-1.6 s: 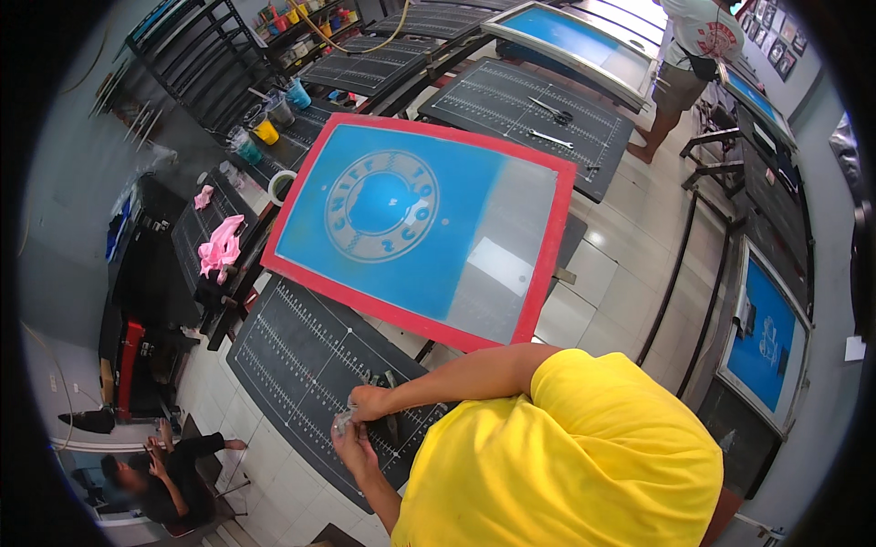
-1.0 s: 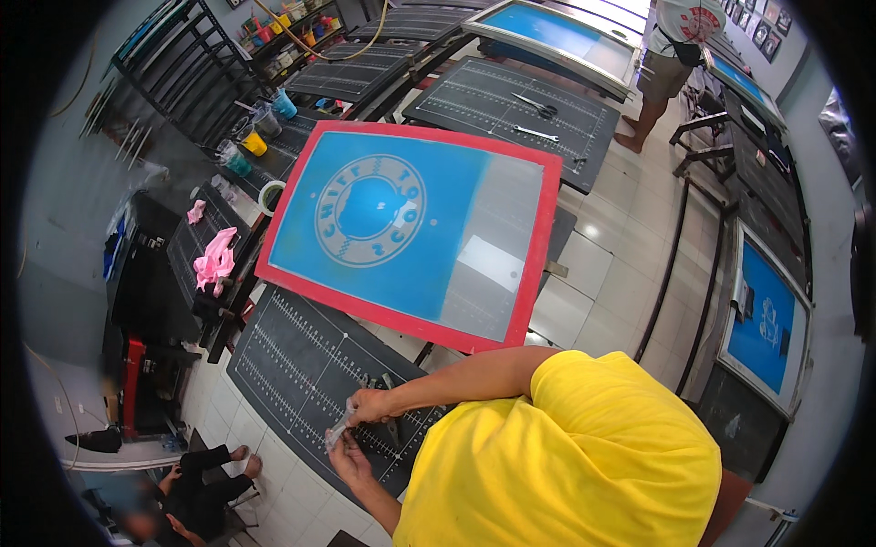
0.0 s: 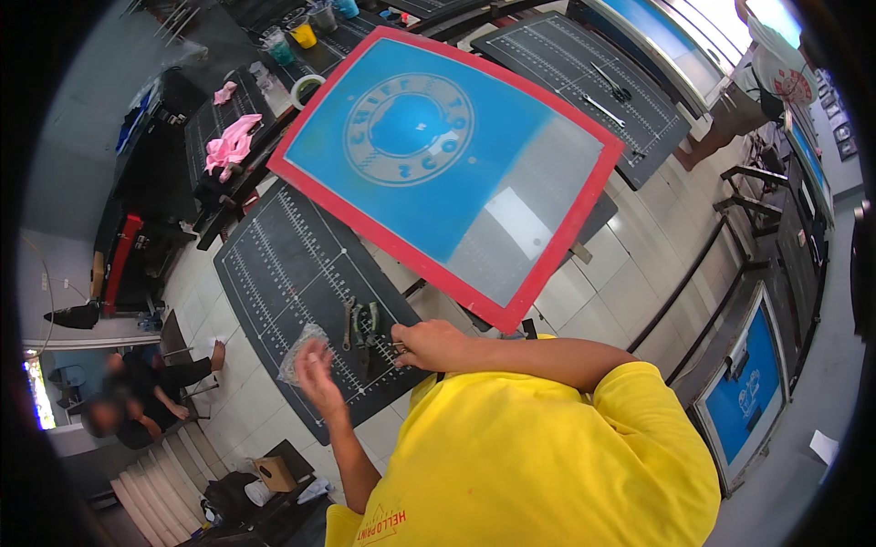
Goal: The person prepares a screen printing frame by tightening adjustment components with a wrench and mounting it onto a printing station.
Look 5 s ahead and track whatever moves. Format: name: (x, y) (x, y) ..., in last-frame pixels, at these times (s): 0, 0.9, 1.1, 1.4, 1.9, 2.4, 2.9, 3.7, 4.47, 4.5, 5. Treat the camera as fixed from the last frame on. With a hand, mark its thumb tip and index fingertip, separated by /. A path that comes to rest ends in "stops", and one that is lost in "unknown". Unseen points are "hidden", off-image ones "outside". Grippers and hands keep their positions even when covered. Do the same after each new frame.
gold bolt: (397, 347) (612, 239) (645, 220) (642, 153) (611, 165) (622, 186) (622, 189) (624, 196) (621, 194) stops
left hand: (311, 355)/(311, 341) (479, 323)/(486, 311) (489, 294)/(498, 289) (535, 265)/(549, 272) (603, 205)/(607, 208) (607, 178)/(610, 178) (619, 182)/(618, 180) (625, 189)/(623, 191) (622, 185)/(620, 186) stops
right hand: (401, 363)/(405, 344) (578, 289)/(568, 276) (640, 222)/(636, 215) (649, 157)/(645, 152) (622, 170)/(615, 169) (637, 189)/(628, 186) (631, 193)/(623, 194) (630, 201)/(624, 206) (627, 196)/(621, 199) (627, 195)/(621, 198) (628, 188)/(624, 197)

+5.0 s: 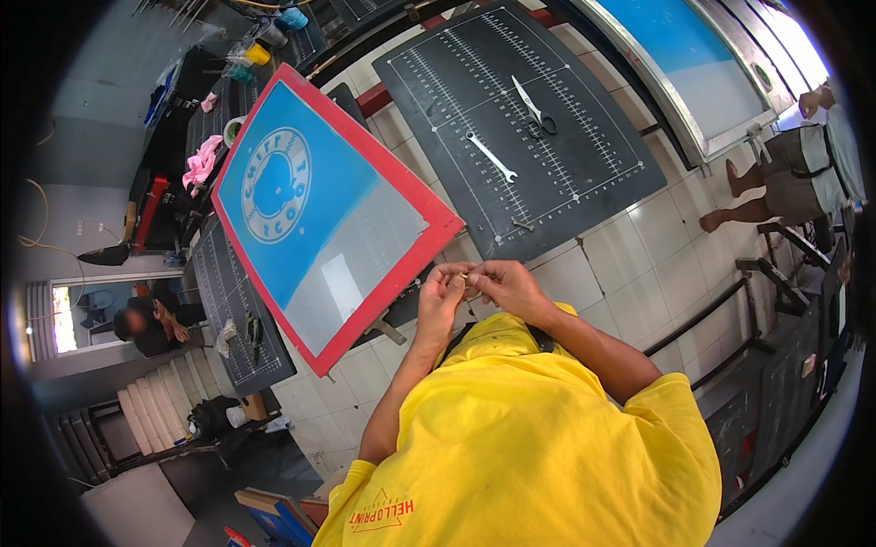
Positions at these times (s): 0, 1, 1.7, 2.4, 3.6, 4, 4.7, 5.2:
gold bolt: (465, 278) (467, 283) (461, 281) (465, 277) (459, 282) (458, 285) (454, 292) (454, 304)
dark worn bolt: (521, 226) (521, 226) (521, 226) (521, 226) (470, 289) (469, 292) (468, 293) (466, 304)
left hand: (460, 274)/(465, 268) (460, 279)/(465, 277) (446, 274)/(458, 265) (461, 278)/(464, 272) (459, 287)/(461, 286) unknown
right hand: (472, 278)/(473, 284) (475, 281)/(468, 293) (472, 278)/(467, 291) (480, 276)/(479, 280) (475, 289)/(477, 291) (475, 292)/(477, 293) (474, 301)/(473, 295) (472, 305)/(470, 297)

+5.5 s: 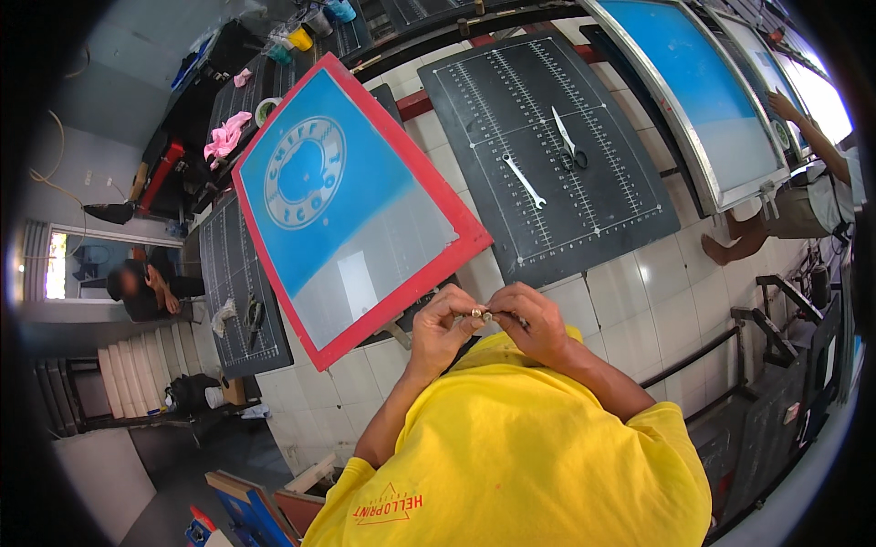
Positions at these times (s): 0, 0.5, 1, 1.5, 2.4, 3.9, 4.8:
gold bolt: (476, 313) (475, 306) (468, 301) (478, 297) (493, 256) stops
dark worn bolt: (489, 316) (484, 307) (517, 272) (538, 252) stops
left hand: (485, 323)/(482, 312) (480, 315)/(478, 308) (470, 305)/(473, 304) (476, 298)/(483, 299) (488, 258)/(500, 252) stops
right hand: (495, 317)/(495, 308) (491, 314)/(491, 305) (516, 280)/(519, 273) (518, 287)/(523, 279) (497, 267)/(497, 273) stops

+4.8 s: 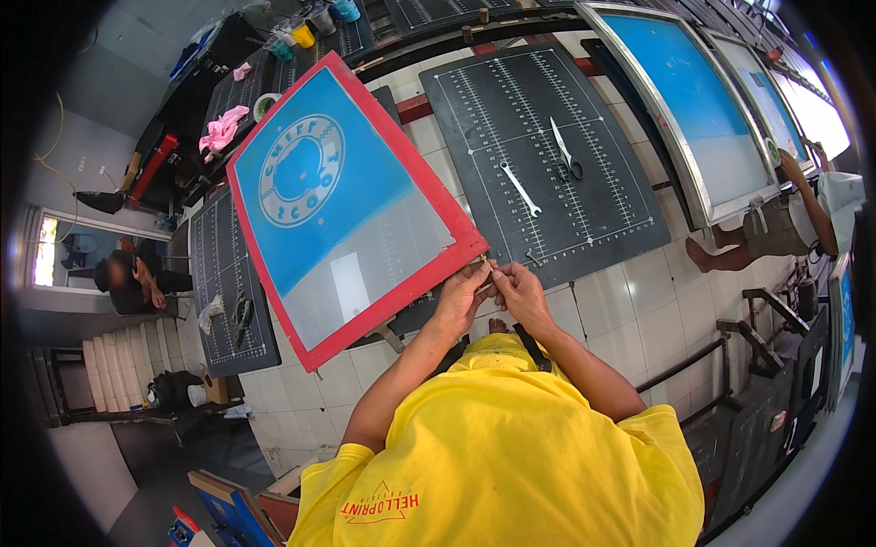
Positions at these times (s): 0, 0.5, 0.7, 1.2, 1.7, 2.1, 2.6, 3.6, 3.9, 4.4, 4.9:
left hand: (486, 266)/(490, 263) (484, 265)/(491, 265) (486, 266)/(492, 268) (484, 265)/(492, 266) (469, 257)/(486, 260) (451, 253)/(482, 256) stops

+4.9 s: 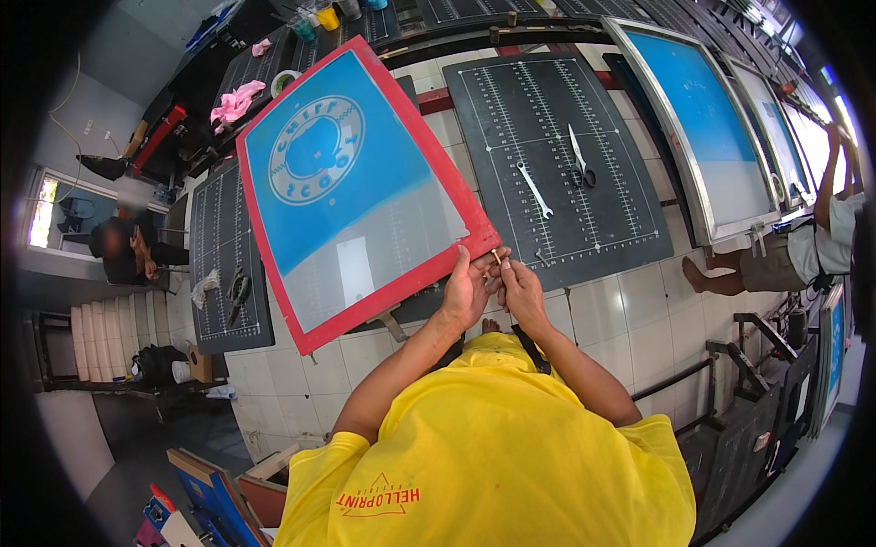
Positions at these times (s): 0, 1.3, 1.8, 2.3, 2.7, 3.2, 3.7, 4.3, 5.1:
dark worn bolt: (541, 258) (541, 258) (541, 258) (444, 295) (364, 323) (282, 351) (232, 372) (244, 392) (188, 376)
left hand: (457, 245)/(504, 252) (459, 245)/(506, 250) (464, 244)/(510, 256) (479, 241)/(514, 251) (418, 296)/(456, 297) (296, 326)/(319, 325) (240, 361)/(256, 357) (252, 393)/(250, 387) (193, 377)/(192, 373)
right hand: (503, 264)/(497, 273) (503, 264)/(496, 273) (507, 261)/(497, 271) (553, 253)/(558, 248) (496, 237)/(499, 236) (300, 340)/(298, 336) (241, 361)/(238, 357) (198, 329)/(195, 325) (208, 303)/(217, 304)

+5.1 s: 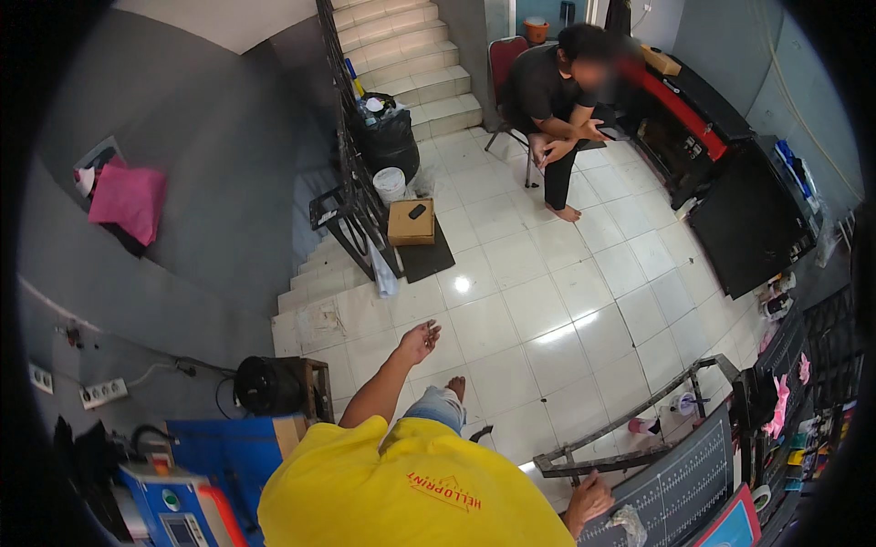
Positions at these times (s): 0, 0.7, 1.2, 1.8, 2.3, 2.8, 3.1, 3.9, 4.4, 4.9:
dark worn bolt: (433, 328) (417, 226) hidden hidden hidden hidden hidden hidden hidden hidden
left hand: (429, 326)/(436, 322) (411, 221)/(415, 219) (392, 149)/(393, 149) (411, 200)/(414, 204) (436, 232)/(434, 239) (542, 292)/(540, 296) (567, 408)/(563, 412) (584, 514)/(553, 514) (587, 500)/(563, 508) outside
right hand: (596, 473)/(593, 483) (561, 387)/(562, 397) (563, 337)/(557, 347) (530, 302)/(530, 316) (486, 345)/(479, 352) (450, 414)/(442, 414) (450, 433)/(441, 429) (448, 522)/(436, 519) outside unknown

